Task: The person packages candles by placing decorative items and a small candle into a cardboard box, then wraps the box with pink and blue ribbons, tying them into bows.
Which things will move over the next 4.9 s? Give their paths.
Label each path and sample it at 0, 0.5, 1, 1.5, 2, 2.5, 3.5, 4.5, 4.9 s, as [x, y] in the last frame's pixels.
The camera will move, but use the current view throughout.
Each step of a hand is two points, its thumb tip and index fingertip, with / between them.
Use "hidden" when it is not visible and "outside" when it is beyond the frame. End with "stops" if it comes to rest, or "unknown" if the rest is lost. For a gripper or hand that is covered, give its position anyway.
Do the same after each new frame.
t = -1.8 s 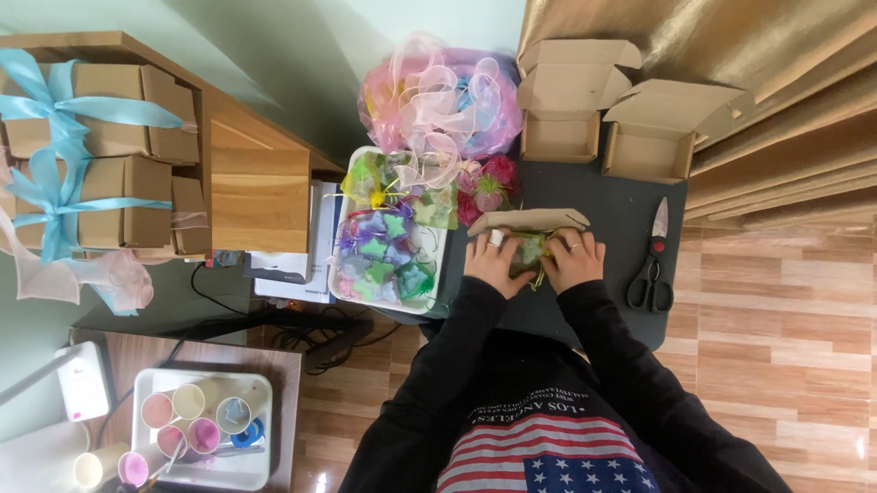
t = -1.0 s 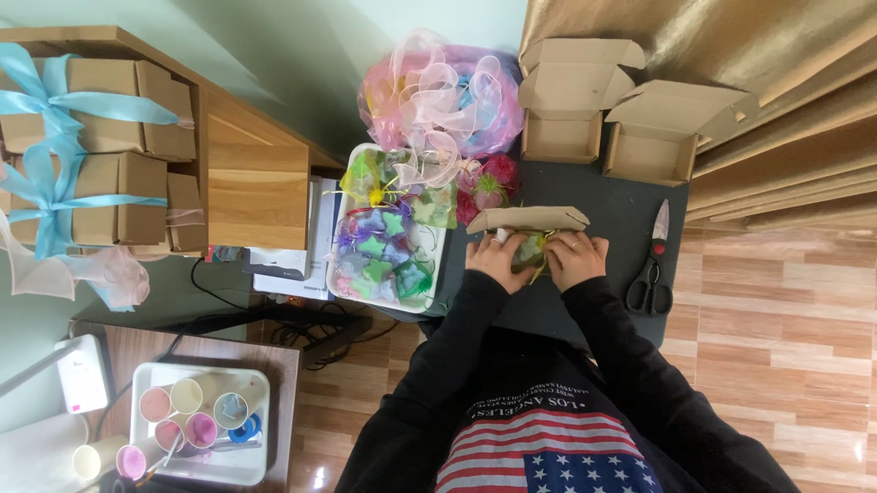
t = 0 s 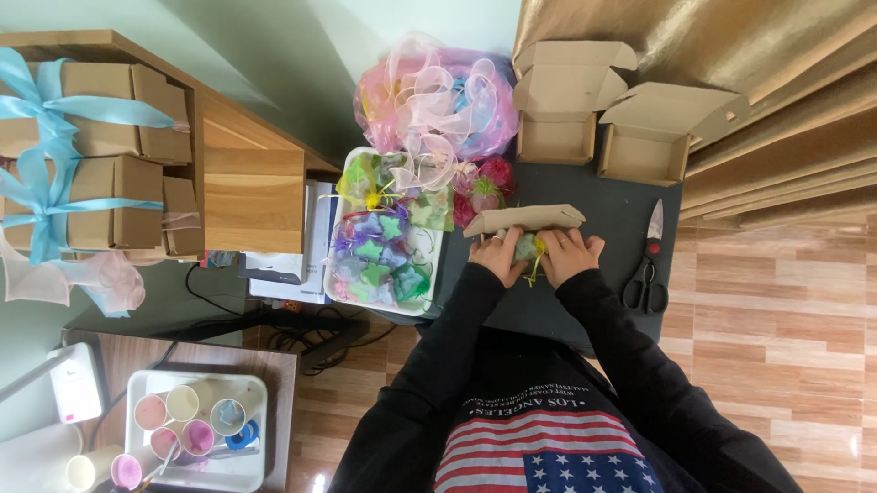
small cardboard box: [526, 242] [528, 245] [528, 246] [529, 242] [522, 244] [525, 250] [532, 247] [555, 251] [554, 253]
left hand: [524, 264]/[516, 230] [540, 271]/[526, 255] [520, 261]/[519, 256] [504, 272]/[512, 266] [497, 255]/[471, 224] [500, 274]/[486, 236] [511, 246]/[498, 219] [539, 272]/[514, 216] [537, 270]/[508, 232]
right hand: [543, 257]/[542, 238] [545, 252]/[548, 244] [546, 252]/[550, 251] [551, 250]/[552, 245] [570, 235]/[580, 219] [553, 264]/[557, 236] [548, 273]/[559, 226] [580, 274]/[579, 234] [581, 276]/[582, 233]

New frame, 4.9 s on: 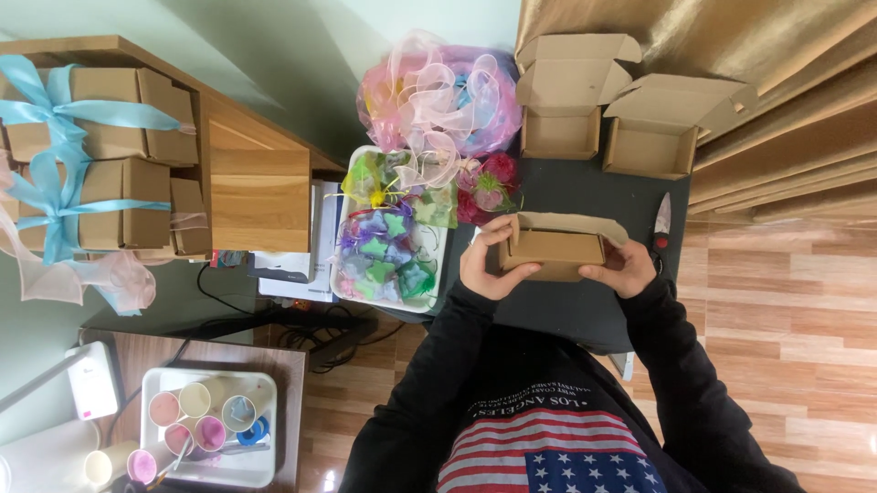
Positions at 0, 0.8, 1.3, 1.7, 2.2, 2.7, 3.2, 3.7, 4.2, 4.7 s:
small cardboard box: [555, 249] [548, 253] [552, 261] [553, 262] [549, 263] [552, 263] [548, 249] [537, 249] [542, 255] [542, 255]
sheer pink ribbon: [429, 112] [429, 112] [429, 112] [429, 112] [429, 112] [429, 112] [429, 112] [429, 112] [421, 103] [444, 83]
left hand: [538, 266]/[508, 228] [528, 261]/[504, 217] [539, 275]/[516, 224] [540, 277]/[517, 227] [530, 267]/[509, 223] [533, 256]/[510, 227] [540, 261]/[514, 247] [514, 271]/[526, 235] [449, 181]/[424, 150] [446, 123]/[442, 103]
right hand: [583, 272]/[583, 229] [612, 245]/[598, 212] [612, 229]/[590, 235] [609, 227]/[591, 247] [599, 238]/[577, 226] [584, 251]/[596, 241] [588, 221]/[564, 221] [550, 269]/[559, 247] [503, 172]/[494, 164] [470, 138]/[474, 132]

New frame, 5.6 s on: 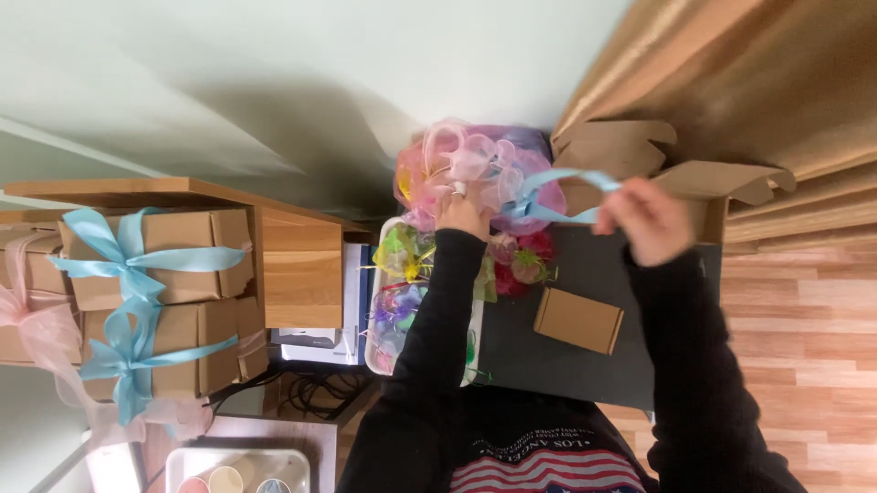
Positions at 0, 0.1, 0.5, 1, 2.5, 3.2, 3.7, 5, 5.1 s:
small cardboard box: [578, 320] [578, 320] [578, 320] [578, 320] [580, 335] [610, 352] [604, 357] [604, 397] [604, 397]
light blue satin ribbon: [582, 181] [656, 177] [719, 292] [638, 397] [566, 304] [543, 334] [536, 316] [613, 349] [616, 353]
sheer pink ribbon: [469, 164] [471, 163] [477, 191] stops
left hand: [489, 210]/[477, 184] [490, 213]/[470, 175] [622, 291]/[624, 246] [643, 429]/[639, 433] [508, 311]/[498, 307] [533, 333]/[526, 315] [531, 336]/[514, 329] [509, 367]/[506, 345] [516, 367]/[522, 358]
right hand: [616, 197]/[607, 205] [695, 203]/[688, 198] [824, 260]/[793, 275] [774, 269]/[800, 264] [589, 343]/[611, 282] [646, 346]/[599, 321] [623, 347]/[572, 334] [671, 341]/[660, 335] [688, 340]/[671, 338]

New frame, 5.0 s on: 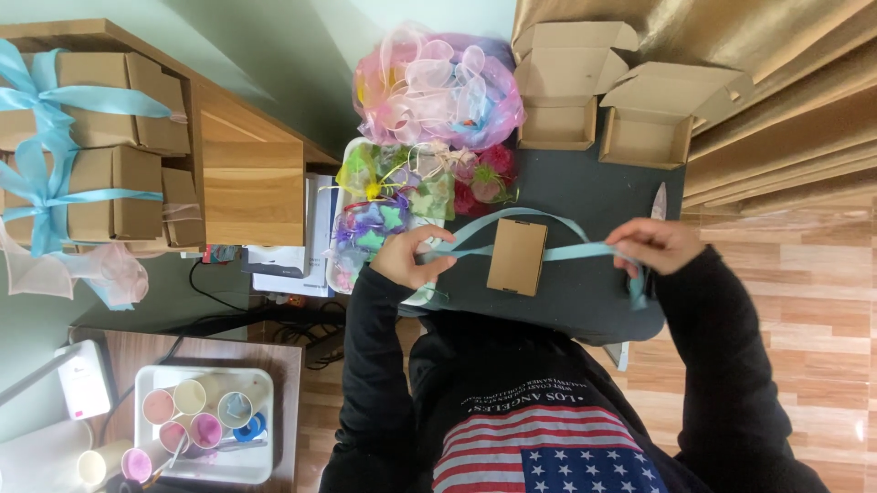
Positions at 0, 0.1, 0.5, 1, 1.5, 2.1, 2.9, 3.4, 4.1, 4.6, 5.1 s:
small cardboard box: [517, 256] [517, 256] [517, 256] [517, 256] [517, 256] [532, 253] stops
light blue satin ribbon: [559, 252] [558, 251] [561, 245] [577, 245] [579, 247] [565, 257] [585, 255] [571, 187] [589, 194] [560, 222] [554, 215]
left hand: [452, 261]/[452, 243] [457, 258]/[464, 252] [463, 251]/[491, 233] [466, 284]/[466, 280] [454, 252]/[464, 258] [521, 297]/[502, 233] [492, 198]/[492, 193] [559, 196]/[552, 175] [573, 194]/[569, 138] [531, 218]/[531, 197] [536, 257]/[518, 202]
right hand: [621, 252]/[611, 247] [632, 243]/[617, 243] [665, 216]/[668, 218] [770, 202]/[771, 209] [839, 190]/[808, 221] [560, 269]/[563, 240] [685, 188]/[677, 193] [581, 211]/[566, 185] [541, 219]/[528, 239] [567, 200]/[550, 231] [548, 210]/[540, 206]

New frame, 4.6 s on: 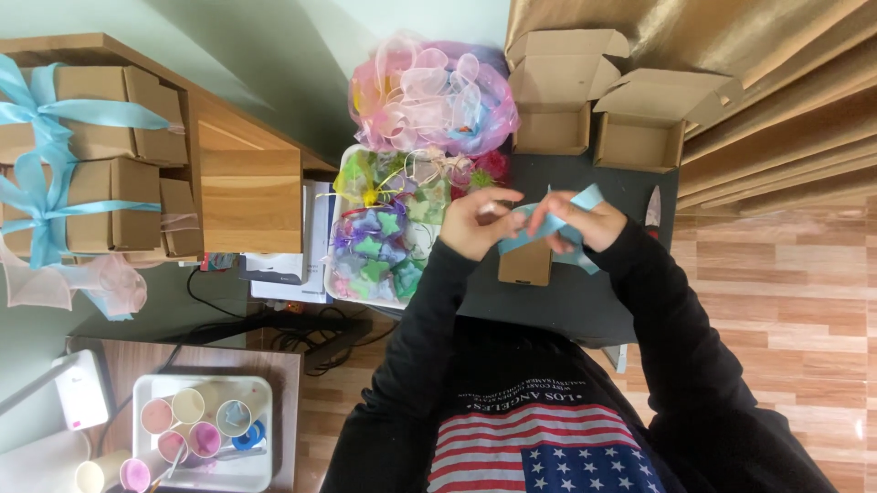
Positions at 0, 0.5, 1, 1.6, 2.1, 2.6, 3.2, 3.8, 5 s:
light blue satin ribbon: [548, 223] [541, 217] [542, 210] [585, 221] [583, 232] [567, 149] [542, 206] [545, 200] [527, 242]
left hand: [520, 220]/[519, 199] [525, 259]/[506, 205] [506, 198]/[503, 176] [523, 210]/[534, 219] [482, 169]/[516, 178] [584, 197]/[610, 172] [530, 231]/[522, 198] [528, 226]/[537, 231] [438, 204]/[409, 182]
right hand: [553, 201]/[538, 232] [535, 211]/[527, 207] [558, 199]/[552, 198] [616, 169]/[619, 151] [694, 162]/[696, 147] [544, 237]/[539, 234] [547, 211]/[546, 207] [547, 221]/[533, 214] [618, 223]/[646, 201]

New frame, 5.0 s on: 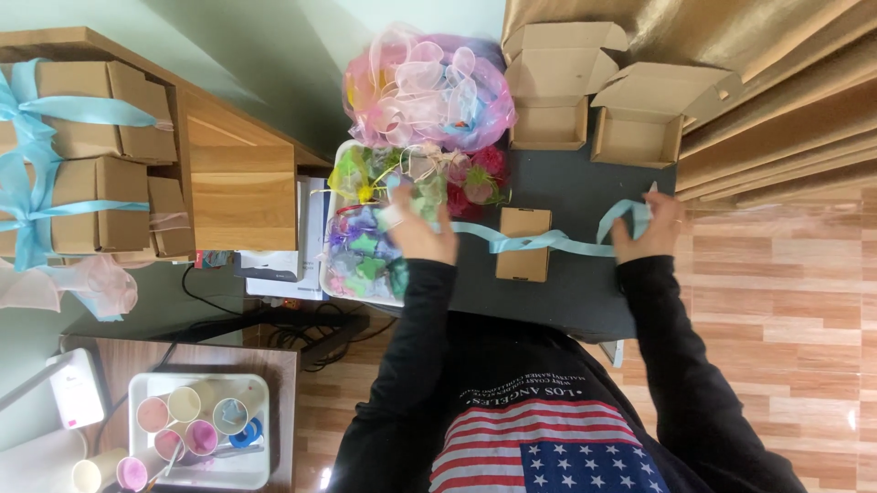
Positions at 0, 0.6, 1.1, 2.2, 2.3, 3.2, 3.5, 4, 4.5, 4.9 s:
left hand: [439, 203]/[409, 180] [504, 235]/[481, 240] [470, 232]/[462, 249] [533, 291]/[528, 296] [532, 290]/[530, 294] [477, 244]/[482, 242] [482, 255]/[486, 251] [482, 249]/[480, 242] [490, 248]/[506, 246] [505, 241]/[516, 233]
right hand: [620, 221]/[649, 200] [568, 240]/[573, 233] [573, 251]/[575, 251] [524, 192]/[530, 189] [533, 188]/[537, 186] [566, 225]/[564, 226] [570, 250]/[571, 248] [573, 251]/[573, 244] [582, 257]/[563, 249] [567, 205]/[557, 211]

